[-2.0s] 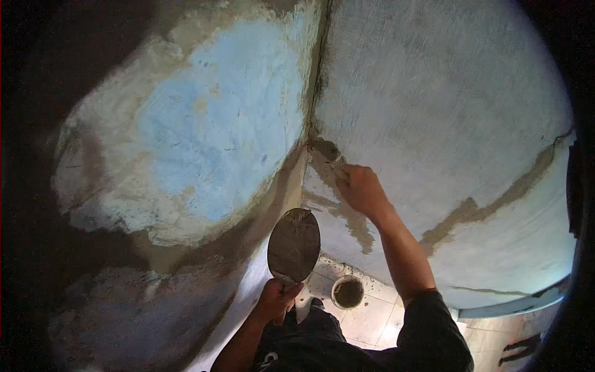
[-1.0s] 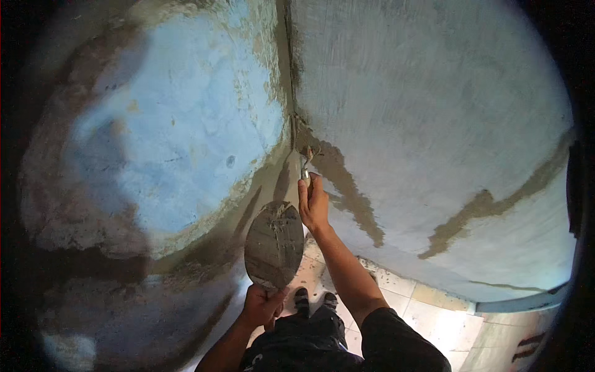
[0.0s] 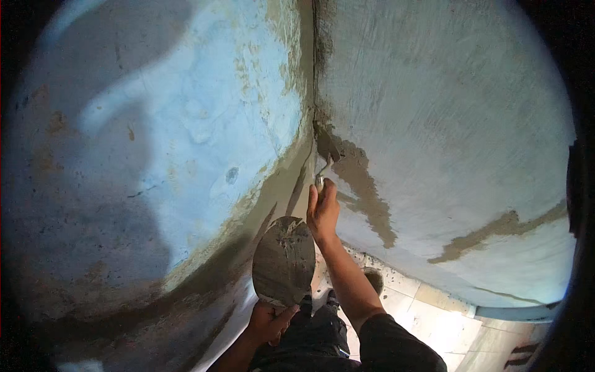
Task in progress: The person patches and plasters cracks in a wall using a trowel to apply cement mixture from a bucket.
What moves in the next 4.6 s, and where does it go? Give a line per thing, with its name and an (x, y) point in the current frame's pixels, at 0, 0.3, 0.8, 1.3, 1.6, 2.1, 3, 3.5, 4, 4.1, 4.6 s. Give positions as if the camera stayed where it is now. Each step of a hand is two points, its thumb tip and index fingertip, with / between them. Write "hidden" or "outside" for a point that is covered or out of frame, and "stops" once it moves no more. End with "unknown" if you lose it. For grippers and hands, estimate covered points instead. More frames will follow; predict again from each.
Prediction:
large oval-bladed trowel: (284, 265) (282, 266) (289, 255) (326, 250) (343, 255) (352, 257) (333, 256) (309, 259) (286, 272) (290, 268) (290, 267)
small pointed trowel: (327, 161) (327, 162) (352, 204) (385, 257) (416, 251) (412, 268) (424, 261) (368, 184) (330, 165) (328, 159) (339, 159)
left hand: (294, 309)/(291, 313) (294, 308)/(292, 312) (299, 298)/(294, 306) (327, 301)/(313, 321) (341, 303)/(330, 317) (353, 304)/(348, 313) (343, 303)/(339, 313) (323, 304)/(318, 316) (298, 316)/(293, 326) (301, 311)/(294, 323) (299, 311)/(298, 313)
right hand: (314, 189)/(324, 180) (313, 193)/(324, 185) (351, 236)/(354, 227) (379, 279)/(391, 272) (409, 293)/(417, 280) (432, 286)/(431, 274) (445, 285)/(447, 275) (367, 217)/(377, 206) (322, 194)/(329, 187) (320, 190)/(327, 182) (324, 193)/(334, 185)

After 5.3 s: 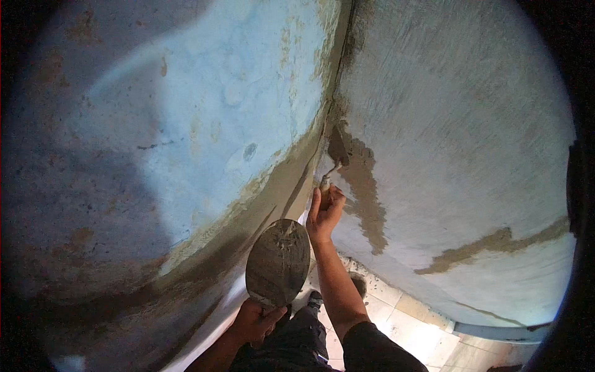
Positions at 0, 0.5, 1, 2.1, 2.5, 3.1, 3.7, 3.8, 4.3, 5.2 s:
small pointed trowel: (337, 164) (333, 164) (330, 164) (339, 164) (338, 155) (331, 164) (338, 152) (336, 148) (334, 141) (338, 160)
right hand: (317, 191)/(329, 188) (315, 190)/(326, 186) (312, 192)/(323, 188) (316, 190)/(329, 187) (316, 183)/(330, 179) (314, 194)/(325, 189) (317, 182)/(330, 179) (315, 180)/(327, 175) (315, 176)/(326, 172) (323, 189)/(335, 186)

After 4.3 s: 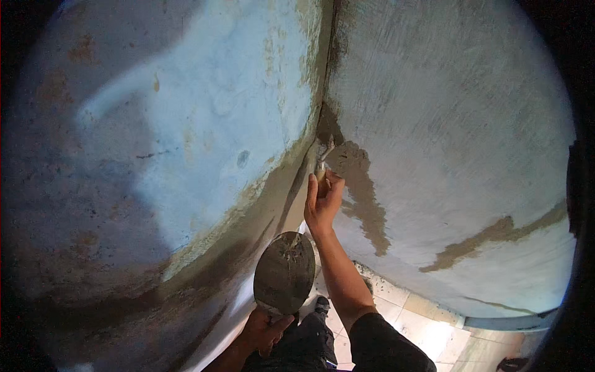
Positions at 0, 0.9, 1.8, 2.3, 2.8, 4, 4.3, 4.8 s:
small pointed trowel: (329, 145) (334, 164) (331, 145) stops
right hand: (313, 181)/(324, 176) (321, 193)/(333, 189) (319, 181)/(331, 177) (318, 178)/(330, 174) (315, 174)/(326, 170) (315, 180)/(327, 177) (316, 179)/(329, 175) (312, 179)/(324, 175)

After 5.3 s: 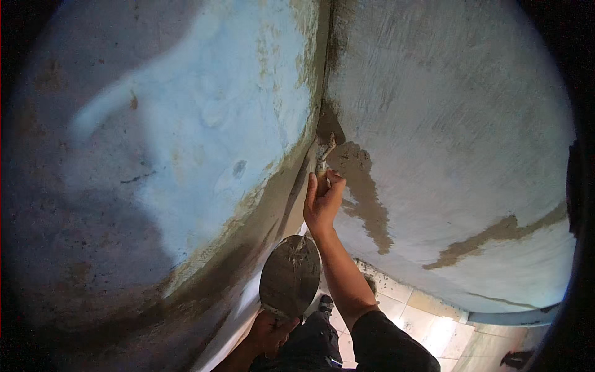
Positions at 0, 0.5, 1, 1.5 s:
small pointed trowel: (330, 141) (331, 150) (332, 152) (338, 163)
right hand: (311, 180)/(325, 174) (319, 186)/(331, 183) (319, 187)/(332, 182) (325, 196)/(338, 192)

